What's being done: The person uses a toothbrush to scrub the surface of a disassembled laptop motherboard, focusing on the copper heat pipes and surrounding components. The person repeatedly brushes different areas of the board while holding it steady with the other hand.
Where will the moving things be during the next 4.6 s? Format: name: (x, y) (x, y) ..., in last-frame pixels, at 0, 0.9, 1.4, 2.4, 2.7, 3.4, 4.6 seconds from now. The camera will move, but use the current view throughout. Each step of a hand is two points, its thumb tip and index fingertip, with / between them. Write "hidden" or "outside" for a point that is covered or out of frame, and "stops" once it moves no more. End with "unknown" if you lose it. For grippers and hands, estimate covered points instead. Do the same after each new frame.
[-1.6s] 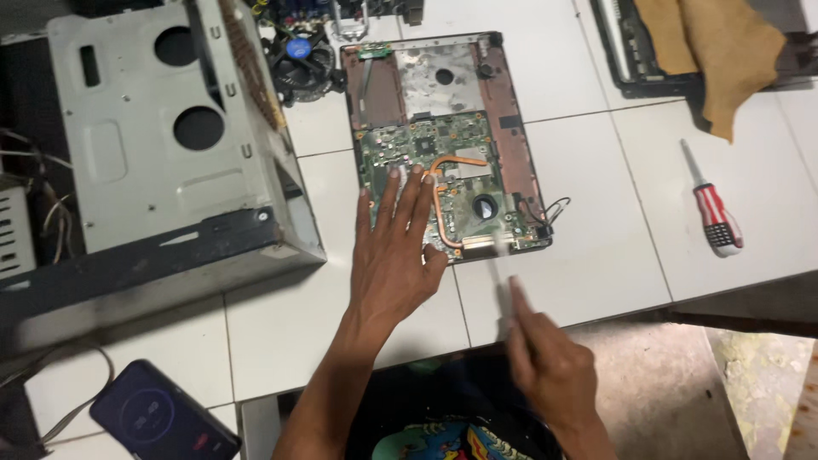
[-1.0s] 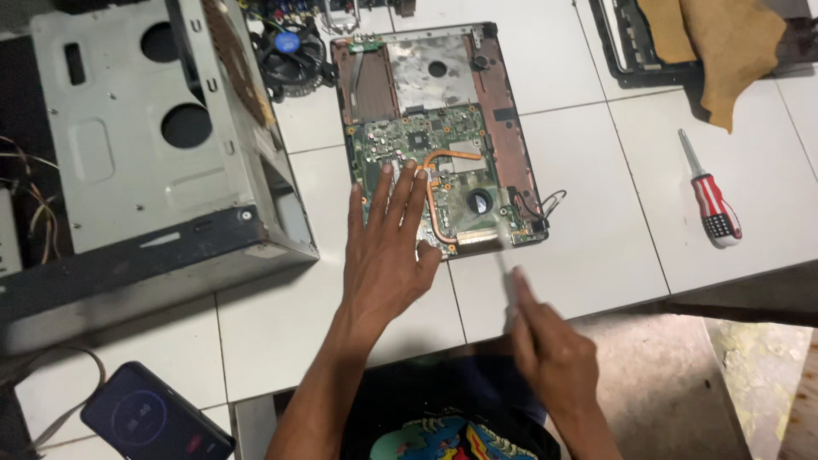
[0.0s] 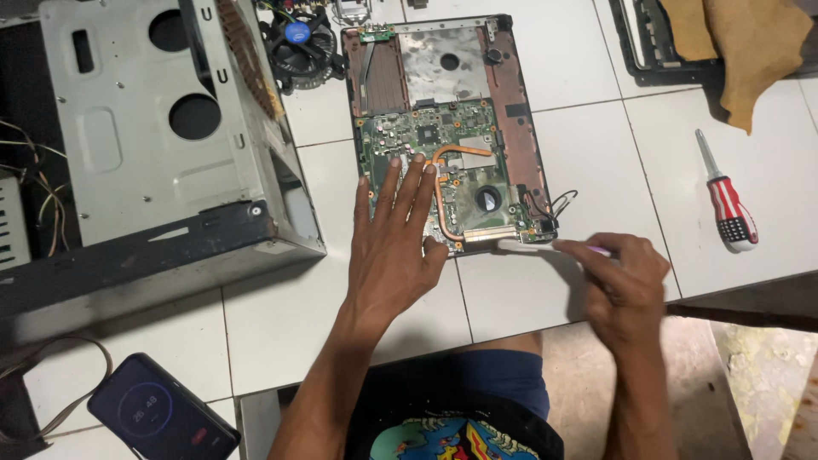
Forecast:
white and purple toothbrush: (553, 247) (545, 250) (530, 251) (530, 254) (525, 253) (503, 254) (434, 250)
left hand: (432, 243)/(431, 169) (433, 243)/(433, 169) (433, 241)/(433, 169) (433, 243)/(433, 170) (432, 243)/(430, 171) (435, 242)/(433, 170) (389, 240)/(386, 158)
right hand: (594, 263)/(560, 249) (588, 267)/(558, 246) (559, 270)/(545, 250) (584, 300)/(541, 252) (573, 289)/(535, 250) (545, 292)/(513, 253) (435, 307)/(437, 252)

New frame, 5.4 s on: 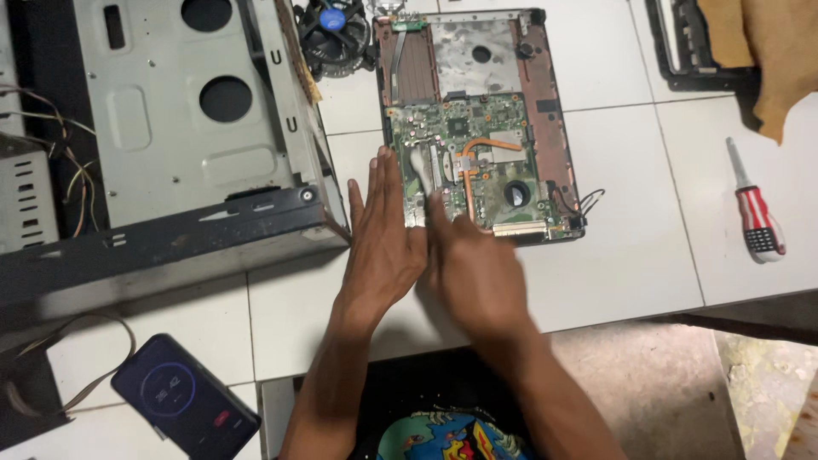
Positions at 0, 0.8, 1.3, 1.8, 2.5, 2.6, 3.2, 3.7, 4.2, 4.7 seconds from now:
white and purple toothbrush: (431, 192) (422, 137) (501, 124) (531, 140) (549, 159) (555, 158) (551, 158) (551, 168) (551, 157) (536, 126)
right hand: (435, 240)/(431, 192) (436, 179)/(421, 145) (533, 164)/(507, 129) (554, 193)/(536, 152) (569, 215)/(559, 168) (569, 208)/(563, 165) (566, 212)/(558, 166) (561, 218)/(555, 176) (559, 210)/(556, 165) (543, 179)/(539, 132)

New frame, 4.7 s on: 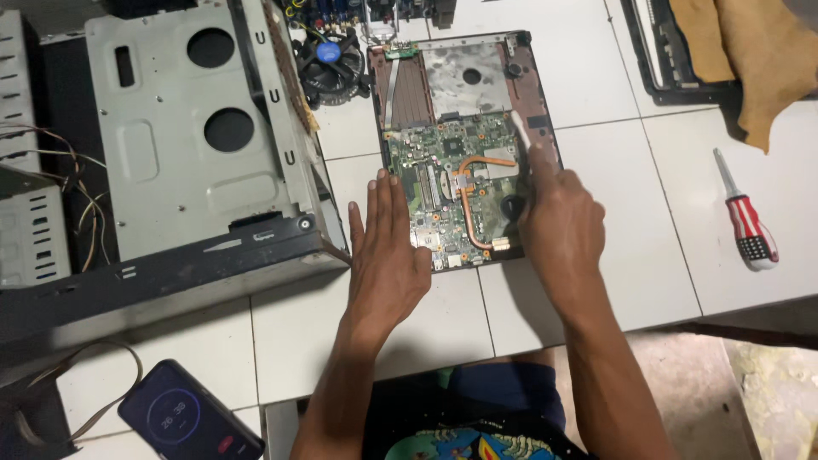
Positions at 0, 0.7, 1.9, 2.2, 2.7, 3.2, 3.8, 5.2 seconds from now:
white and purple toothbrush: (529, 146) (481, 169) (456, 237) (449, 231) (440, 212) (427, 223) (422, 192) (429, 286)
left hand: (417, 255)/(396, 182) (418, 253)/(397, 182) (417, 252)/(395, 182) (420, 249)/(395, 179) (419, 254)/(397, 182) (419, 250)/(398, 182) (418, 251)/(396, 183) (393, 239)/(398, 181)
right hand: (538, 195)/(532, 151) (488, 239)/(487, 176) (471, 303)/(460, 242) (458, 299)/(454, 238) (438, 267)/(445, 217) (442, 280)/(430, 227) (442, 240)/(428, 198) (454, 350)/(435, 289)

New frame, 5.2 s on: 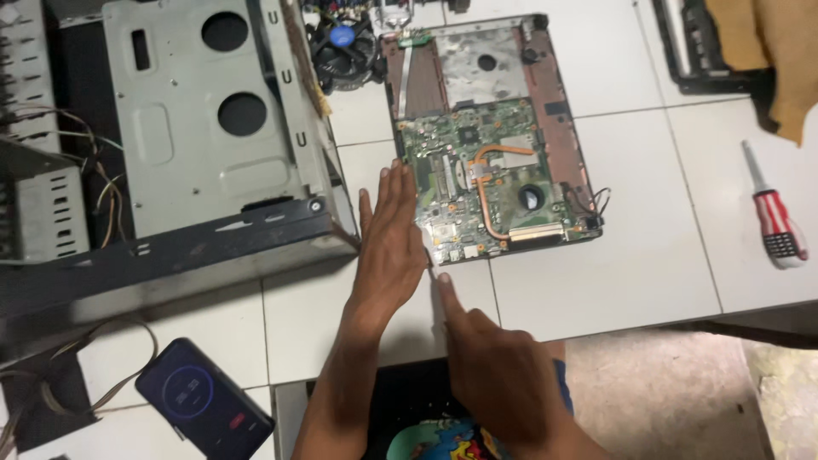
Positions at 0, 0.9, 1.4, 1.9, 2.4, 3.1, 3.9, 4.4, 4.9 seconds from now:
white and purple toothbrush: (438, 275) (471, 250) (478, 240) (489, 240) (485, 260) (523, 250) (513, 249) (534, 242) (511, 256)
left hand: (403, 227)/(409, 168) (421, 222)/(410, 171) (420, 222)/(408, 170) (422, 220)/(409, 169) (421, 222)/(408, 169) (421, 223)/(408, 171) (426, 220)/(411, 169) stops
right hand: (463, 340)/(445, 278) (480, 307)/(475, 256) (511, 286)/(483, 238) (498, 301)/(493, 243) (506, 322)/(489, 265) (561, 279)/(532, 249) (526, 248)/(532, 251) (544, 241)/(548, 238) (524, 259)/(523, 255)

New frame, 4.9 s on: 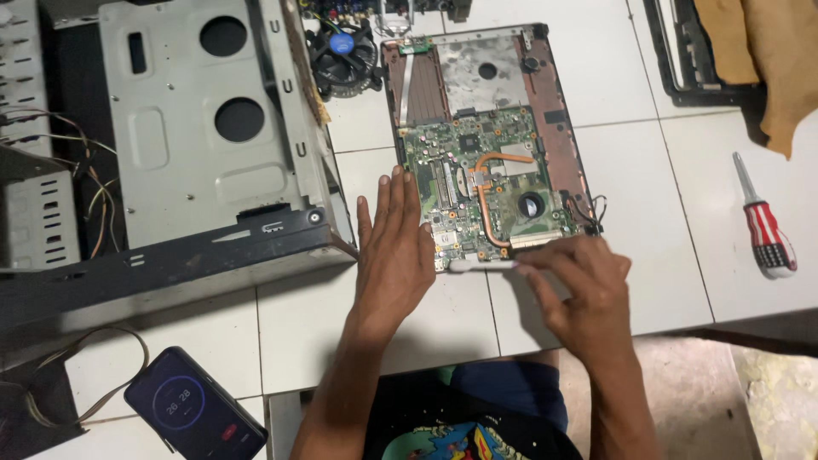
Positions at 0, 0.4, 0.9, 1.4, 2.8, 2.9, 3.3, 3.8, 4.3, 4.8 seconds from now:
white and purple toothbrush: (509, 264) (504, 258) (496, 253) (493, 229) (520, 257) (518, 256) (514, 260) (495, 227) (521, 225) (532, 247)
right hand: (522, 268)/(521, 263) (516, 260)/(516, 259) (508, 256)/(512, 253) (502, 231)/(505, 229) (530, 260)/(535, 260) (532, 261)/(528, 257) (525, 263)/(526, 259) (503, 230)/(503, 225) (529, 230)/(535, 227) (546, 251)/(546, 247)

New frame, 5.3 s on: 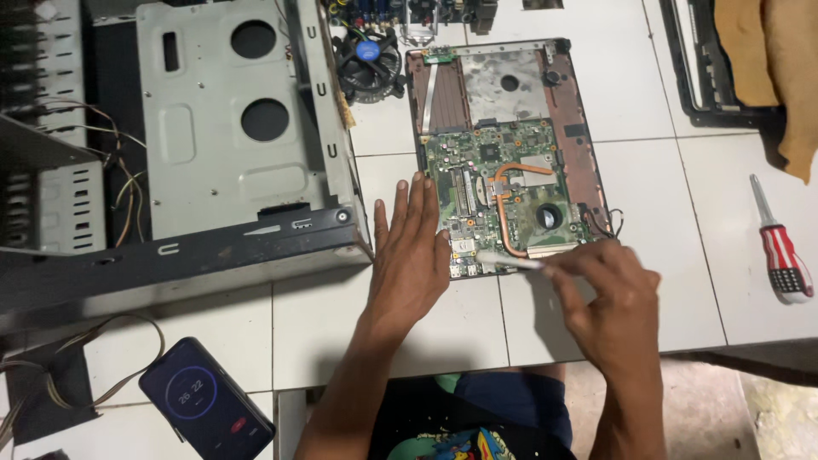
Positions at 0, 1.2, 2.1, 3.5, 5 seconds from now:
white and purple toothbrush: (536, 264) (535, 244) (540, 271) (508, 258) (557, 272)
right hand: (546, 269)/(548, 267) (545, 249)/(546, 246) (555, 282)/(552, 272) (518, 261)/(515, 257) (572, 276)/(572, 272)

